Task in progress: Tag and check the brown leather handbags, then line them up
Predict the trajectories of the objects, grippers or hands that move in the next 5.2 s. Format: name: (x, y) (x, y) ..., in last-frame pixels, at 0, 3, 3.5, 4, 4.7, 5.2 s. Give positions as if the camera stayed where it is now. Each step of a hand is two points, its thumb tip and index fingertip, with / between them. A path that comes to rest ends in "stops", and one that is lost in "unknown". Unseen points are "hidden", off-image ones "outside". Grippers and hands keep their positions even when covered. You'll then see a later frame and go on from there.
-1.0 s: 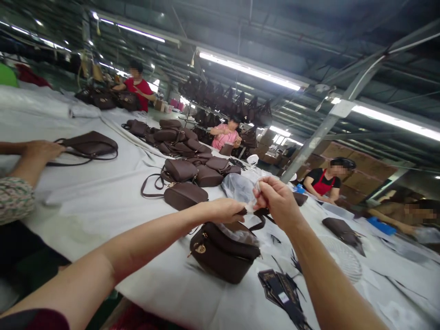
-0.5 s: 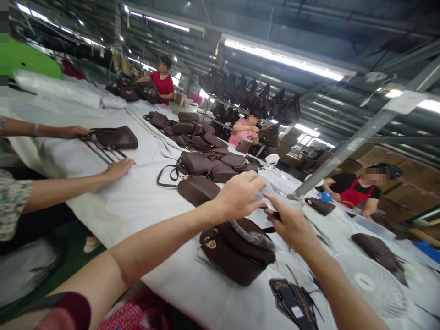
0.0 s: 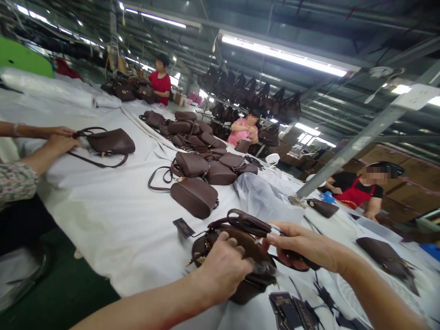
brown leather handbag with gold charm and black tag: (234, 262) (230, 254) (233, 254) (238, 255) (236, 258) (240, 265)
left hand: (250, 269)/(249, 265) (230, 275)/(221, 254) (230, 273)/(223, 253) (244, 263)/(237, 249) (245, 278)/(244, 259) (258, 236)/(255, 243)
right hand: (261, 240)/(264, 251) (230, 262)/(228, 270) (227, 243)/(220, 247) (245, 239)/(237, 242) (275, 239)/(273, 241) (264, 238)/(260, 222)

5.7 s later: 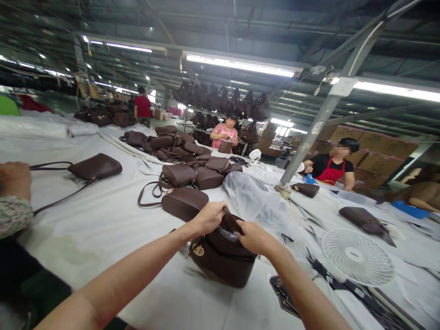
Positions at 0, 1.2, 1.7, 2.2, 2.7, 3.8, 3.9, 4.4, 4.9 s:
brown leather handbag with gold charm and black tag: (223, 255) (225, 251) (224, 246) (223, 248) (219, 246) (226, 258) (225, 258) (222, 256) (220, 255)
left hand: (223, 211)/(227, 217) (219, 207)/(217, 209) (219, 207)/(218, 207) (220, 212)/(217, 211) (208, 208)/(214, 208) (245, 253)/(245, 256) (243, 253)/(246, 254) (252, 264)/(251, 260) (252, 259)/(249, 262)
right hand: (239, 234)/(232, 231) (252, 219)/(248, 215) (255, 222)/(250, 216) (245, 222)/(241, 217) (249, 225)/(247, 222) (267, 252)/(256, 248) (268, 254)/(257, 249) (260, 259)/(252, 237) (253, 265)/(263, 235)

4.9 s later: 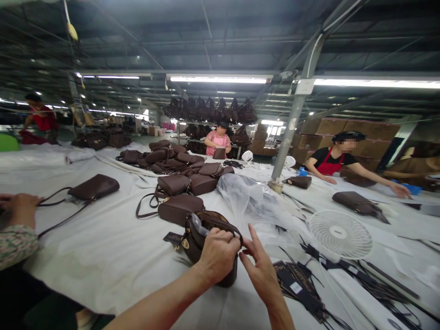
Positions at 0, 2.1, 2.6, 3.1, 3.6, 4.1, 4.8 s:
brown leather handbag with gold charm and black tag: (210, 248) (232, 264) (220, 265) (216, 259) (211, 264) (211, 265) (214, 268)
left hand: (238, 247)/(236, 250) (212, 227)/(212, 231) (202, 244)/(205, 234) (203, 251)/(200, 243) (199, 258)/(201, 248) (203, 267)/(209, 259) (212, 262)/(216, 251)
right hand: (240, 252)/(248, 226) (254, 258)/(260, 241) (229, 227)/(222, 224) (228, 259)/(229, 257) (215, 249)/(218, 242) (225, 243)/(228, 247) (227, 244)/(228, 249)

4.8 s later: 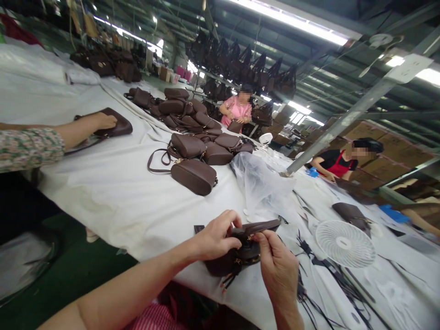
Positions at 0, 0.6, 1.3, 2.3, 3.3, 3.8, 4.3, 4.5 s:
left hand: (236, 243)/(243, 235) (237, 242)/(246, 237) (241, 244)/(249, 236) (244, 243)/(252, 240) (243, 239)/(246, 241) (249, 244)/(241, 247) (243, 243)/(248, 242) (241, 244)/(249, 242)
right hand: (259, 233)/(253, 235) (256, 232)/(251, 231) (250, 236)/(252, 236) (249, 246)/(246, 236) (260, 239)/(255, 241) (261, 231)/(259, 243) (254, 233)/(255, 248) (251, 234)/(251, 251)

